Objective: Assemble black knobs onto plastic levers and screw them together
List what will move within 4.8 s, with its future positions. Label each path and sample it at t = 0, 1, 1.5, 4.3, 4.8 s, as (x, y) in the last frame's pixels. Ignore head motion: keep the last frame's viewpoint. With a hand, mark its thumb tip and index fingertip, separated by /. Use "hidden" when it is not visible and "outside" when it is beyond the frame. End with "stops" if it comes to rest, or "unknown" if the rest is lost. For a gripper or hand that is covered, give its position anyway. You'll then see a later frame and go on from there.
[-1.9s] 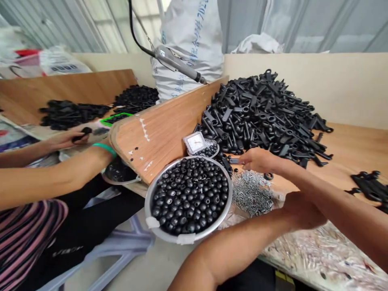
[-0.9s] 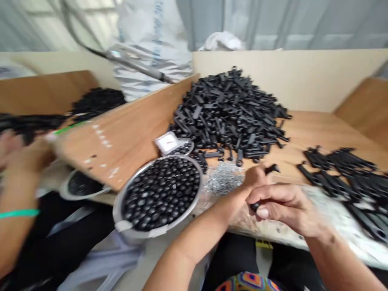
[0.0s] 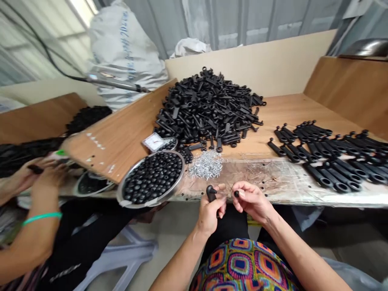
black plastic lever: (211, 195) (189, 226) (194, 220) (83, 229) (88, 219)
left hand: (225, 197)/(225, 189) (198, 218)/(203, 212) (202, 212)/(209, 206) (84, 210)/(81, 209) (86, 204)/(82, 204)
right hand: (238, 193)/(234, 190) (229, 171)/(228, 172) (220, 172)/(222, 177) unknown

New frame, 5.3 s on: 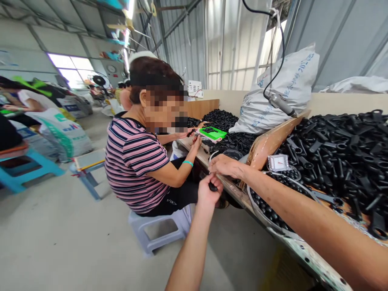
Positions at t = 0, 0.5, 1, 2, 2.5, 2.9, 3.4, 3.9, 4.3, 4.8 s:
black plastic lever: (213, 186) (232, 187) (232, 188) hidden hidden outside outside outside outside outside
left hand: (214, 174)/(212, 177) (231, 173)/(232, 171) (230, 174)/(231, 175) unknown
right hand: (210, 170)/(212, 171) (233, 161)/(233, 163) (248, 177)/(250, 182) unknown

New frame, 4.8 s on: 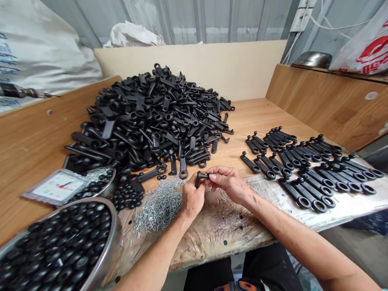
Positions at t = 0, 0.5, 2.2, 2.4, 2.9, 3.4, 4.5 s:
black plastic lever: (198, 179) (200, 180) hidden (244, 151) (244, 151) hidden hidden
small black knob: (207, 175) (208, 177) hidden (239, 143) (239, 143) hidden hidden
black plastic lever: hidden hidden hidden hidden (199, 154) (180, 198) (140, 177)
left hand: (207, 179)/(207, 182) (206, 179)/(205, 180) (151, 165)/(153, 163) (143, 165)/(148, 162) (149, 166)/(153, 162) (196, 194)/(199, 199) (152, 165)/(156, 162)

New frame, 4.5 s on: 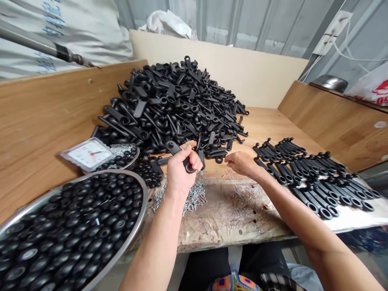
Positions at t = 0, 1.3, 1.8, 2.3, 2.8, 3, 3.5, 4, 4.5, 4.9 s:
black plastic lever: (180, 156) (210, 201) (205, 257) outside outside outside (214, 215) (224, 175) (226, 181) (223, 178)
small black knob: hidden hidden hidden hidden (191, 251) (205, 260) (248, 226) (239, 176) (239, 177) (233, 178)
left hand: (192, 148)/(196, 146) (222, 206)/(219, 220) unknown
right hand: (231, 164)/(227, 165) (123, 196)/(127, 196) (130, 198)/(133, 196) (117, 226)/(124, 217) (190, 271)/(187, 238) (207, 276)/(201, 250) (252, 240)/(246, 223) (239, 180)/(234, 175) (239, 183)/(237, 174) (234, 182)/(230, 178)

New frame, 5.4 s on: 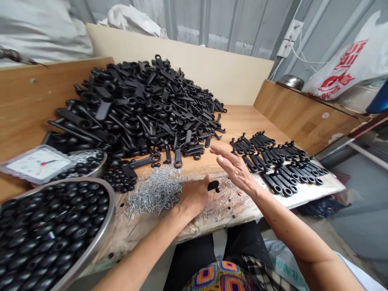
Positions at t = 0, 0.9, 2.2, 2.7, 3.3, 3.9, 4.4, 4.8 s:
black plastic lever: (212, 186) (195, 163) (182, 167) (188, 164) (193, 167) (208, 171) (222, 141) (229, 149)
small black knob: (218, 191) (203, 163) (186, 156) (196, 162) (203, 164) (211, 142) (216, 131) (219, 135)
left hand: (210, 187)/(210, 181) (205, 173)/(203, 175) (195, 168)/(192, 165) (198, 171)/(194, 178) (202, 174)/(197, 180) (214, 178)/(214, 176) (200, 164)/(194, 160) (197, 163)/(194, 160)
right hand: (218, 158)/(211, 148) (214, 164)/(211, 160) (202, 175)/(203, 177) (206, 165)/(206, 160) (206, 167)/(206, 160) (205, 163)/(202, 163) (220, 134)/(220, 134) (225, 141)/(224, 140)

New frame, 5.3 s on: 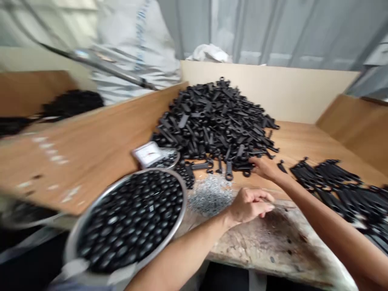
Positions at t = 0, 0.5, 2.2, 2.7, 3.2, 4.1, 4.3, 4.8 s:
left hand: (273, 209)/(274, 205) (249, 182)/(246, 163) unknown

